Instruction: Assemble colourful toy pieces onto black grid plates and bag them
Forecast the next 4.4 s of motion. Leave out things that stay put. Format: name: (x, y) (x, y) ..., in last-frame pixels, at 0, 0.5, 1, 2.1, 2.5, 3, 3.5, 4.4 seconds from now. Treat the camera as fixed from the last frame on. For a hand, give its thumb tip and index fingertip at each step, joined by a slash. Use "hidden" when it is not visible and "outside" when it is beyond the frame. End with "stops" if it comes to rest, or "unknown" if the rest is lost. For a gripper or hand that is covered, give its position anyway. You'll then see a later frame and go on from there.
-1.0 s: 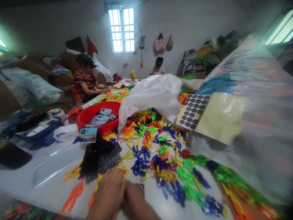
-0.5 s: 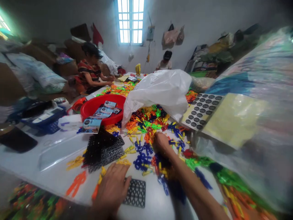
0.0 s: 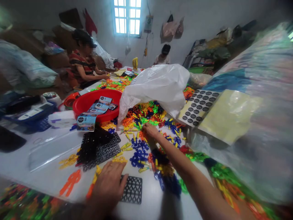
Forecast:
black grid plate: (130, 189) (131, 191) (126, 194) (128, 187) (129, 186) (128, 182) (127, 185) (127, 181)
red toy figure: hidden (144, 134) (140, 180) hidden hidden hidden hidden hidden
orange toy figure: hidden hidden (147, 149) (144, 143) (126, 194) hidden hidden hidden
blue toy figure: hidden hidden hidden hidden hidden (137, 148) (137, 148) (133, 138)
left hand: (125, 173)/(127, 164) (127, 172)/(128, 164) (126, 169)/(125, 165) (122, 166)/(121, 164) (126, 167)/(123, 162) (123, 186)/(126, 172) (122, 185)/(122, 182) (119, 182)/(120, 183)

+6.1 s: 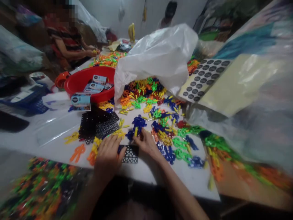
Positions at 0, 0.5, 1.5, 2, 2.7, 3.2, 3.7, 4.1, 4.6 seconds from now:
black grid plate: (129, 154) (125, 160) (126, 158) (126, 156) (129, 154) (128, 151) (130, 154) (129, 148) (133, 158)
blue toy figure: (137, 125) (121, 150) hidden hidden hidden hidden hidden hidden hidden
green toy figure: hidden hidden hidden hidden hidden hidden (138, 145) (121, 146) hidden
left hand: (123, 149)/(122, 140) (124, 151)/(123, 140) (122, 144)/(121, 141) (125, 144)/(125, 139) (124, 150)/(125, 141) (126, 151)/(125, 142) (128, 143)/(127, 138) (128, 146)/(126, 137) (129, 150)/(130, 142)
right hand: (134, 140)/(134, 137) (125, 151)/(122, 150) unknown

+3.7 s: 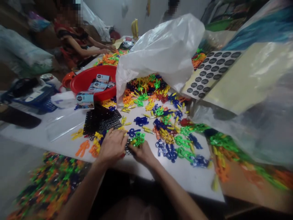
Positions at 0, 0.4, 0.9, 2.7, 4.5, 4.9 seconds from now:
green toy figure: (138, 139) (121, 140) hidden hidden hidden hidden
green toy figure: hidden hidden hidden (137, 166) (148, 148) (148, 148)
blue toy figure: hidden hidden hidden (138, 150) (157, 128) (159, 127)
left hand: (127, 137)/(127, 133) (128, 140)/(126, 131) (128, 143)/(130, 136) (124, 132)/(124, 132) (148, 113)/(146, 106) (156, 107)/(153, 105)
right hand: (129, 147)/(129, 147) (126, 149)/(124, 145) (163, 105)/(161, 107) (136, 152)/(135, 152) (149, 144)/(148, 145) (165, 137)/(162, 136)

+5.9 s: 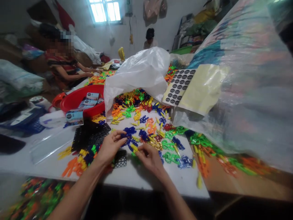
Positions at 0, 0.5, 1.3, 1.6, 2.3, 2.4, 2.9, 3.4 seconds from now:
black grid plate: (119, 159) (120, 157) (119, 171) (121, 172) (121, 164) (120, 167) hidden hidden
green toy figure: (136, 157) (136, 157) (135, 156) (135, 155) (130, 155) (127, 155) (122, 157) hidden
blue toy figure: (129, 139) (125, 155) hidden hidden hidden hidden hidden hidden
left hand: (128, 137)/(126, 133) (115, 154)/(112, 141) (115, 169)/(116, 156) (117, 169)/(118, 155) (121, 150)/(122, 143) (122, 150)/(121, 143) (129, 157)/(122, 143) (119, 149)/(120, 141)
right hand: (136, 151)/(137, 152) (118, 164)/(117, 161) (129, 152)/(128, 151) (139, 169)/(136, 167) (122, 160)/(123, 160) (123, 161)/(123, 160) (123, 160)/(123, 160) (122, 158)/(121, 156)

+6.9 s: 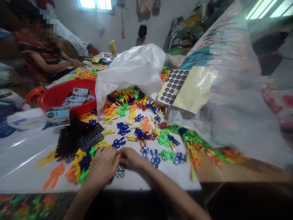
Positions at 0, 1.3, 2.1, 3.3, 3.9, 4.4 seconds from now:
orange toy figure: (146, 125) (131, 162) (116, 170) hidden hidden hidden
blue toy figure: (140, 134) (140, 134) (140, 134) (113, 160) hidden hidden
blue toy figure: hidden hidden hidden hidden (131, 134) (118, 158)
left hand: (119, 153)/(118, 156) (118, 150)/(118, 152) (121, 163)/(118, 150) (118, 159)/(115, 147) (115, 162)/(115, 151) (121, 158)/(117, 145)
right hand: (122, 155)/(119, 152) (125, 165)/(126, 163) (133, 157)/(130, 153) (115, 168)/(113, 164) (136, 145)/(135, 137) (119, 163)/(115, 158)

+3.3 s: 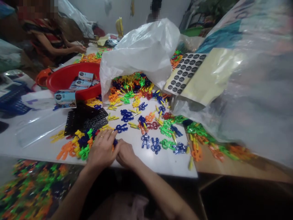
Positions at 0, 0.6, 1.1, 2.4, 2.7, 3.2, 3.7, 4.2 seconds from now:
black grid plate: hidden (116, 151) (117, 152) (116, 146) (117, 145) (118, 145) (116, 145) (114, 148)
blue toy figure: hidden (133, 121) (120, 142) hidden hidden hidden hidden hidden
yellow toy figure: hidden hidden hidden (136, 102) (134, 103) (127, 140) (113, 145) hidden
left hand: (120, 143)/(118, 132) (117, 145)/(117, 135) (123, 142)/(120, 130) (116, 138)/(118, 137) (116, 136)/(117, 134) (117, 135)/(117, 132) (118, 144)/(116, 132) (114, 144)/(117, 137)
right hand: (117, 151)/(116, 147) (139, 131)/(138, 124) (121, 146)/(117, 142) (142, 100)/(139, 99) (141, 100)/(139, 101) (119, 149)/(120, 150) (117, 154)/(115, 150) (147, 125)/(145, 123)

